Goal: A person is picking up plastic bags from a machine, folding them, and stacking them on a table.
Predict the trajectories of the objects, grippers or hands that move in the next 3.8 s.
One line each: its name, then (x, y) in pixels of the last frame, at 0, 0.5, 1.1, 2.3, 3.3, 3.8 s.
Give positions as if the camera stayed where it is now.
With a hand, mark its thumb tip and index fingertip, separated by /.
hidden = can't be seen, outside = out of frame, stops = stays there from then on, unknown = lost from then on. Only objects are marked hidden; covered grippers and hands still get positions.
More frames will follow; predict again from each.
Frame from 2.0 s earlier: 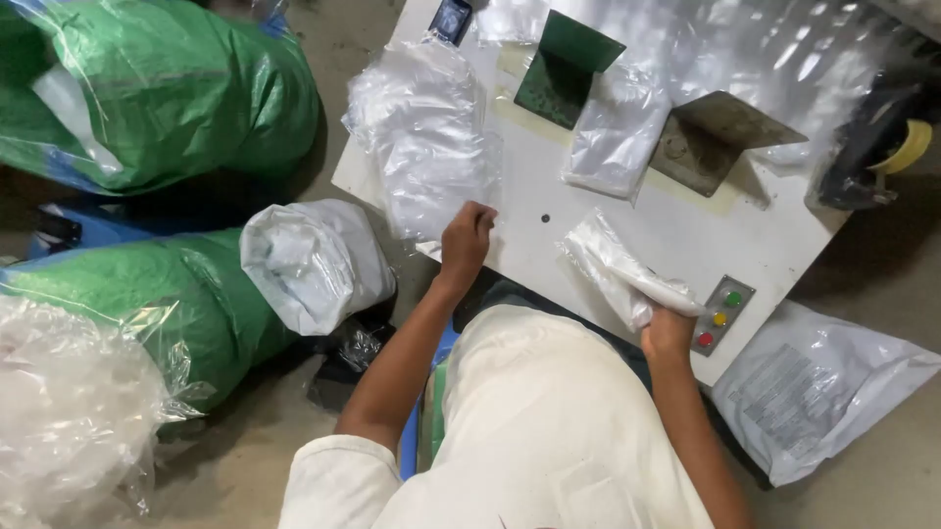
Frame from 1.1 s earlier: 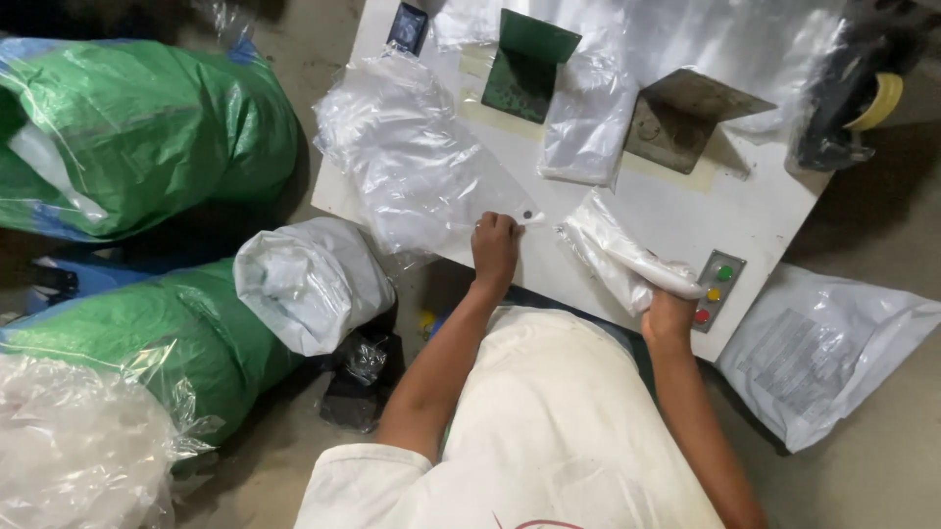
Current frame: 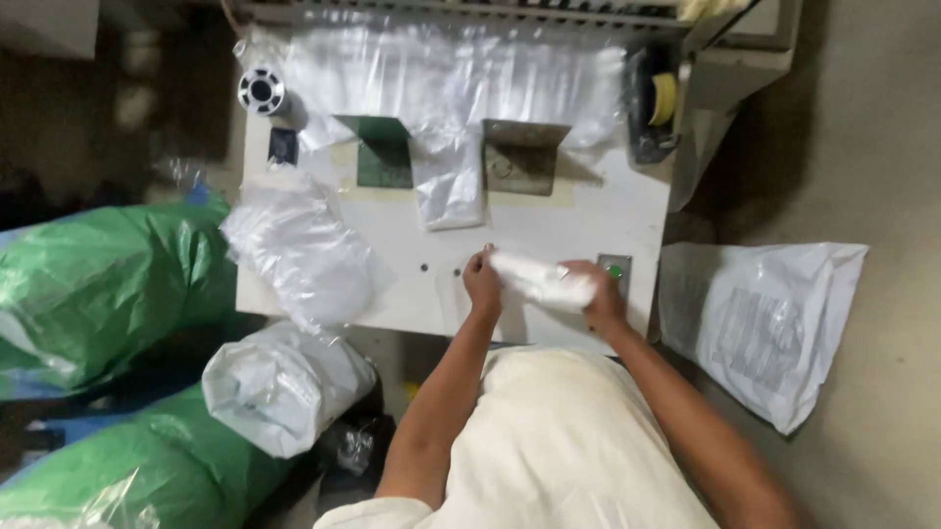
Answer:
folded bundle of clear plastic bags: (541, 279) (544, 244) (534, 297) (533, 308) (537, 256) (549, 290)
single clear plastic bag: (463, 287) (534, 244) hidden hidden hidden hidden
left hand: (489, 247)/(495, 254) (578, 253)/(575, 256) (534, 284)/(520, 264) (535, 285)/(523, 278) (563, 269)/(566, 272) (526, 271)/(518, 262)
right hand: (565, 289)/(562, 269) (584, 251)/(585, 263) (541, 273)/(533, 252) (542, 281)/(539, 265) (619, 203)/(616, 219) (546, 291)/(563, 270)

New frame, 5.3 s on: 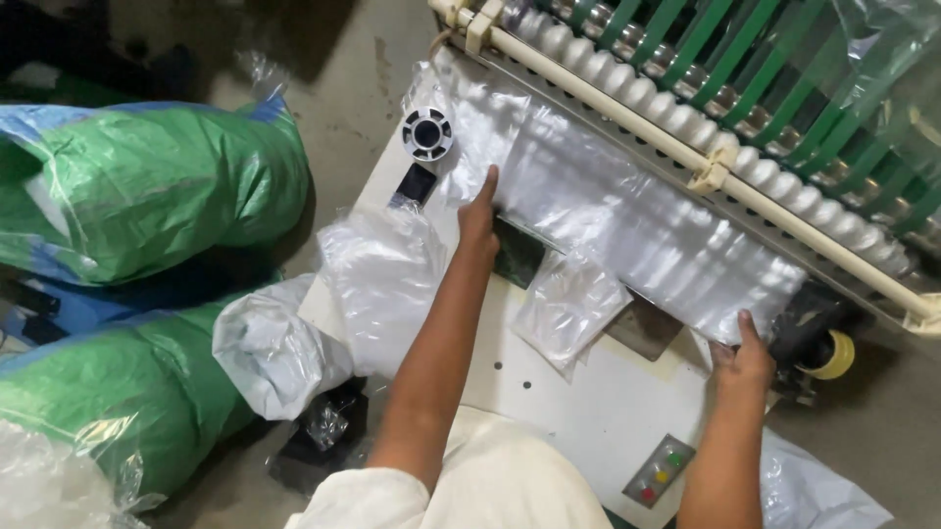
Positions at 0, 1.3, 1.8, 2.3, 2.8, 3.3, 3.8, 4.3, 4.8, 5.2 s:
bundle of clear plastic bags: (706, 272) outside (621, 519) (612, 437) (630, 441) (634, 448) (612, 446) (599, 447) (632, 414) (586, 430)
bundle of clear plastic bags: (551, 176) (596, 351) (592, 364) (592, 364) (592, 364) (592, 364) (592, 364) (592, 364) (592, 364) (599, 341)
single clear plastic bag: hidden hidden hidden hidden hidden (407, 295) (485, 363) (595, 429) (637, 435) hidden
left hand: (496, 167)/(496, 189) (595, 461)/(569, 373) outside/(598, 458) (620, 455)/(608, 438) outside (435, 331)/(427, 341) (533, 392)/(513, 385) (608, 409)/(605, 415) outside (588, 355)/(537, 316)
right hand: (745, 311)/(746, 322) outside (656, 504)/(614, 483) (602, 470)/(611, 451) (615, 454)/(630, 432) (614, 460)/(642, 440) (598, 473)/(618, 448) (608, 466)/(599, 433) (632, 455)/(627, 455) (636, 401)/(656, 384)

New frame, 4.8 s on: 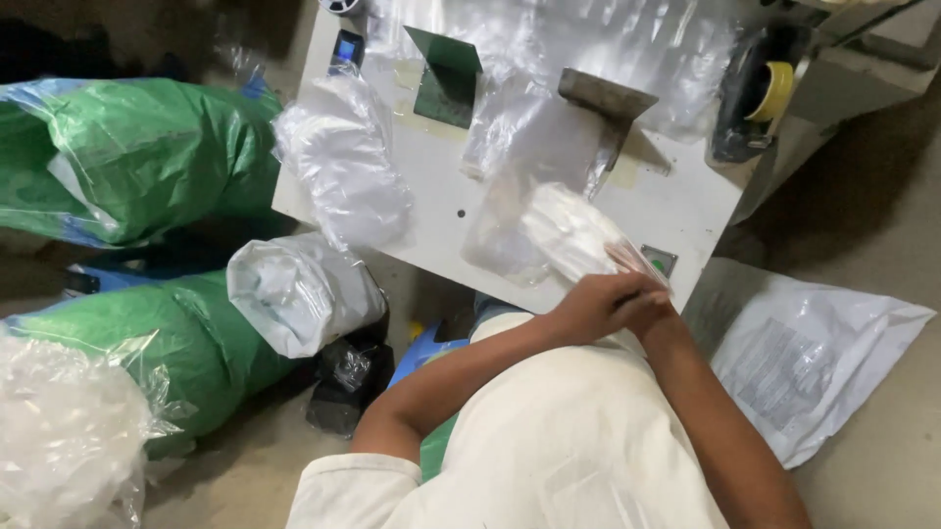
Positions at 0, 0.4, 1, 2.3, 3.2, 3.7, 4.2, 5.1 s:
bundle of clear plastic bags: (581, 238) (555, 286) hidden (574, 286) hidden hidden hidden hidden
bundle of clear plastic bags: (537, 169) (535, 181) (574, 279) (636, 234) (556, 277) (533, 282) (576, 261) (530, 279)
single clear plastic bag: hidden hidden hidden hidden hidden hidden (347, 187) (430, 238)
left hand: (664, 298)/(667, 289) (527, 195)/(474, 175) (520, 316)/(527, 323) (548, 290)/(540, 279) (522, 299)/(528, 263) (501, 284)/(463, 242) (379, 217)/(375, 223) (484, 247)/(478, 241)
right hand: (589, 277)/(584, 277) (592, 238)/(613, 225) (595, 305)/(589, 265) (630, 267)/(643, 252) (562, 278)/(609, 252) (537, 295)/(556, 262) (597, 263)/(601, 262) (558, 272)/(548, 258)

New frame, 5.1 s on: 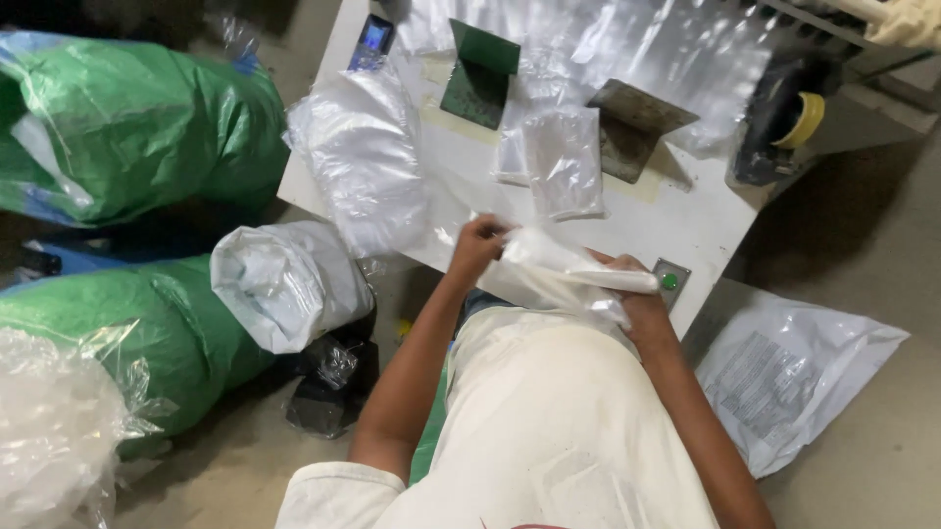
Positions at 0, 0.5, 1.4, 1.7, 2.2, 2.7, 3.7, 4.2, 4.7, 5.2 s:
bundle of clear plastic bags: (566, 272) (629, 286) (619, 274) (591, 272) (597, 293) (578, 291) (580, 238) (572, 239) (601, 278) (563, 145)
single clear plastic bag: (456, 220) (596, 290) hidden hidden hidden hidden hidden hidden hidden hidden
left hand: (512, 235)/(506, 228) (580, 238)/(579, 239) (628, 276)/(638, 247) (609, 255)/(633, 237) (600, 287)/(609, 259) (586, 275)/(588, 255) (586, 256)/(589, 256) (611, 268)/(619, 267) (576, 223)/(563, 224) (551, 145)/(525, 139)
right hand: (597, 267)/(586, 251) (668, 293)/(670, 291) (668, 240)/(673, 234) (621, 248)/(625, 219) (603, 290)/(627, 242) (583, 281)/(596, 250) (783, 139)/(778, 161) (644, 244)/(640, 258) (606, 270)/(624, 274) (565, 140)/(589, 139)

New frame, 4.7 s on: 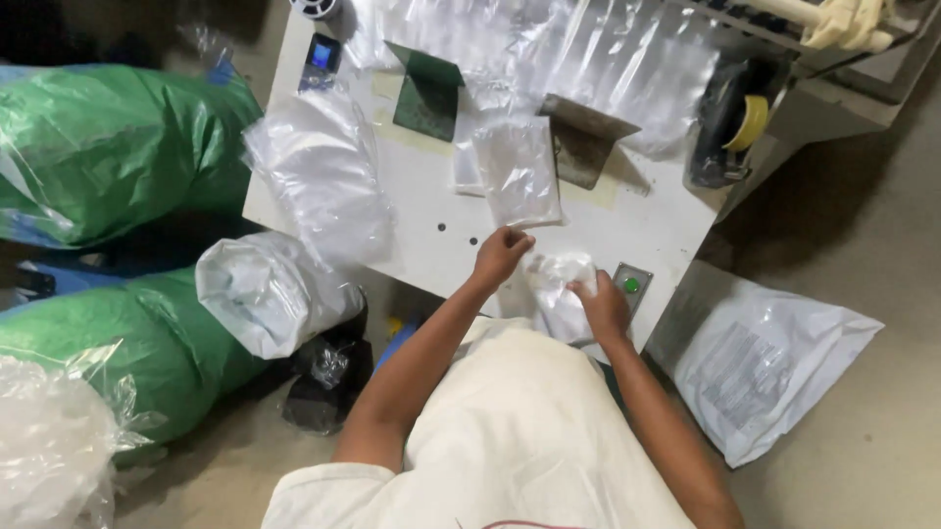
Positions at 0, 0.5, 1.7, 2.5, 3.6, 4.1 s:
bundle of clear plastic bags: (562, 291) (512, 164) (481, 144) stops
left hand: (535, 238)/(524, 238) (499, 166)/(478, 158) (442, 165)/(430, 165) (487, 273)/(462, 268) (487, 272)/(467, 251) (485, 273)/(469, 252)
right hand: (568, 282)/(587, 285) (514, 160)/(541, 155) (544, 225)/(539, 254) (550, 296)/(551, 321) (548, 286)/(551, 304) (547, 285)/(551, 305)

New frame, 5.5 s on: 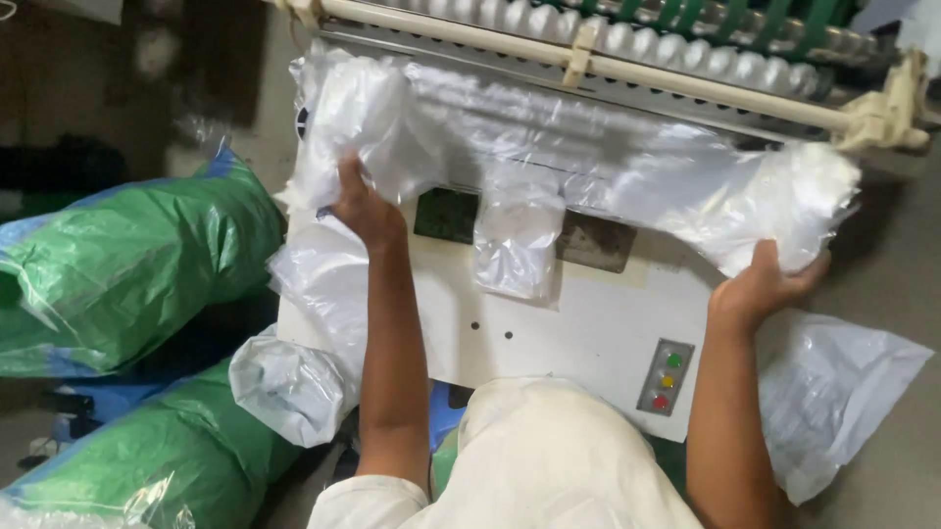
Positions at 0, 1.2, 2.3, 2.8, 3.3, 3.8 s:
bundle of clear plastic bags: (750, 206) (638, 487) (603, 413) (588, 417) (519, 424) (544, 431)
bundle of clear plastic bags: (368, 129) (568, 295) stops
single clear plastic bag: hidden hidden (356, 316) (376, 311) (446, 394) (533, 388)
left hand: (351, 150)/(342, 153) (590, 433)/(594, 447) (449, 354)/(450, 351) (436, 345)/(435, 339) (491, 368)/(496, 370) (565, 405)/(556, 399)
right hand: (764, 246)/(825, 234) (646, 456)/(617, 440) (591, 386)/(615, 366) (577, 391)/(603, 367) (519, 418)/(527, 387) (542, 412)/(553, 400)

